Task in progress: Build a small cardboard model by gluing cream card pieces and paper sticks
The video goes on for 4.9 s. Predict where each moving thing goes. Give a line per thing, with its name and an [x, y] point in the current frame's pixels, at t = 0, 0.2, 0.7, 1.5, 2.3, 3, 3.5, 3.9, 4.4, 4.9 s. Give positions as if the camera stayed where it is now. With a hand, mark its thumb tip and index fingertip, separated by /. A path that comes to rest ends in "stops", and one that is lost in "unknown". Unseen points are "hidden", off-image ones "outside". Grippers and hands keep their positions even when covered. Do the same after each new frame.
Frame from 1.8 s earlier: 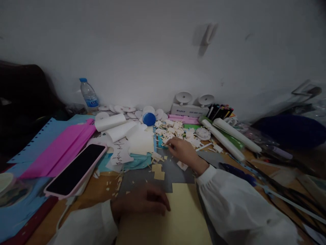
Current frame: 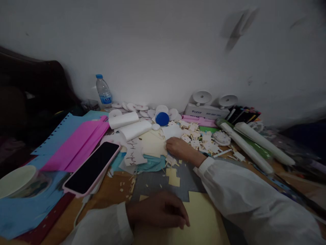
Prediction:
small card model with stick legs: [172, 161] [172, 161] [172, 161] [172, 161] [170, 158] [178, 196] [183, 199] [184, 200] [184, 204] [178, 200]
short cream paper stick: hidden hidden [183, 195] [187, 190] hidden hidden [192, 184] hidden hidden hidden
left hand: [190, 228]/[190, 232] [191, 225]/[190, 229] [182, 196]/[182, 194] [173, 182]/[176, 185] [163, 171]/[167, 175] [181, 191]/[180, 187] [181, 196]/[179, 186] [182, 202]/[181, 194] [182, 203]/[183, 198] [183, 201]/[182, 197]
right hand: [168, 149]/[169, 152] [169, 145]/[170, 147] [181, 204]/[188, 202] [189, 189]/[190, 191] [175, 164]/[174, 166] [185, 195]/[186, 198] [194, 185]/[188, 180] [189, 187]/[192, 188] [186, 193]/[189, 191] [181, 197]/[186, 193]

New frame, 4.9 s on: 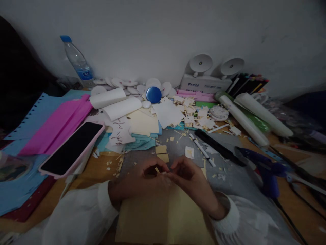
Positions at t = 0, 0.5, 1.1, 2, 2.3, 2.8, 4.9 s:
small card model with stick legs: [164, 176] [165, 178] [164, 179] [170, 182] [170, 186] [169, 180] [163, 181]
short cream paper stick: hidden hidden hidden [171, 173] [171, 172] [177, 159] hidden
blue hot glue gun: [265, 166] [265, 166] [265, 166] [265, 166] [265, 166] [265, 166] [265, 156]
left hand: [168, 177]/[168, 173] [166, 174]/[163, 170] [165, 177]/[161, 170] [168, 176]/[164, 166] [170, 174]/[167, 169] [169, 172]/[172, 167] [164, 163]/[161, 160]
right hand: [166, 173]/[172, 169] [167, 174]/[169, 175] [170, 173]/[176, 178] [175, 171]/[177, 173] [173, 171]/[176, 173] [182, 162]/[187, 168] [231, 159]/[244, 164]

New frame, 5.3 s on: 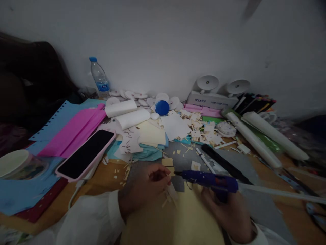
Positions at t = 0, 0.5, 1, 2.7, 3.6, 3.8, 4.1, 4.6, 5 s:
blue hot glue gun: [214, 182] [213, 182] [212, 182] [241, 183] [277, 190] stops
left hand: [171, 178]/[169, 175] [171, 179]/[170, 177] [171, 179]/[170, 177] [172, 179]/[170, 177] [176, 178]/[170, 184] stops
right hand: [206, 185]/[209, 184] [206, 186]/[210, 181] [205, 185]/[209, 181] [222, 181]/[229, 184] unknown

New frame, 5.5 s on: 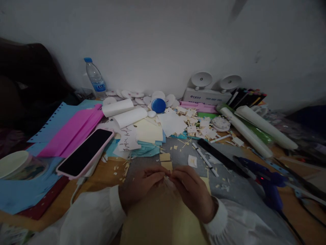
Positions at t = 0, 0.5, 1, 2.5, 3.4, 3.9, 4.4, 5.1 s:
small card model with stick legs: [169, 183] [169, 183] [169, 195] [177, 191] [176, 192] [176, 193] [173, 189] [177, 178]
short cream paper stick: hidden [188, 170] [184, 177] [179, 181] [178, 184] hidden hidden hidden
left hand: [165, 174]/[171, 177] [168, 182]/[171, 173] [169, 186]/[169, 185] [179, 201]/[174, 183] [177, 197]/[173, 184] [177, 199]/[172, 184] [176, 196]/[172, 184] [172, 175]/[168, 173]
right hand: [174, 177]/[170, 177] [193, 166]/[192, 169] [186, 167]/[189, 171] [181, 179]/[183, 181] [182, 180]/[184, 181] [175, 185]/[175, 187] [171, 187]/[173, 189] [174, 182]/[176, 181]

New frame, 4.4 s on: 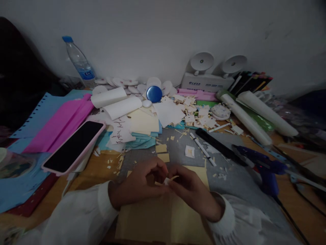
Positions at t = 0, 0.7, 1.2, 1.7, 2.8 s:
small card model with stick legs: [168, 182] [172, 171] [170, 174] [164, 179] [167, 177]
left hand: [171, 190]/[167, 177] [166, 168]/[163, 165] [165, 163]/[162, 167] [166, 170]/[163, 175] [166, 167]/[164, 170]
right hand: [166, 180]/[168, 182] [169, 176]/[171, 173] [172, 177]/[174, 171] [171, 181]/[169, 181] [171, 181]/[167, 172]

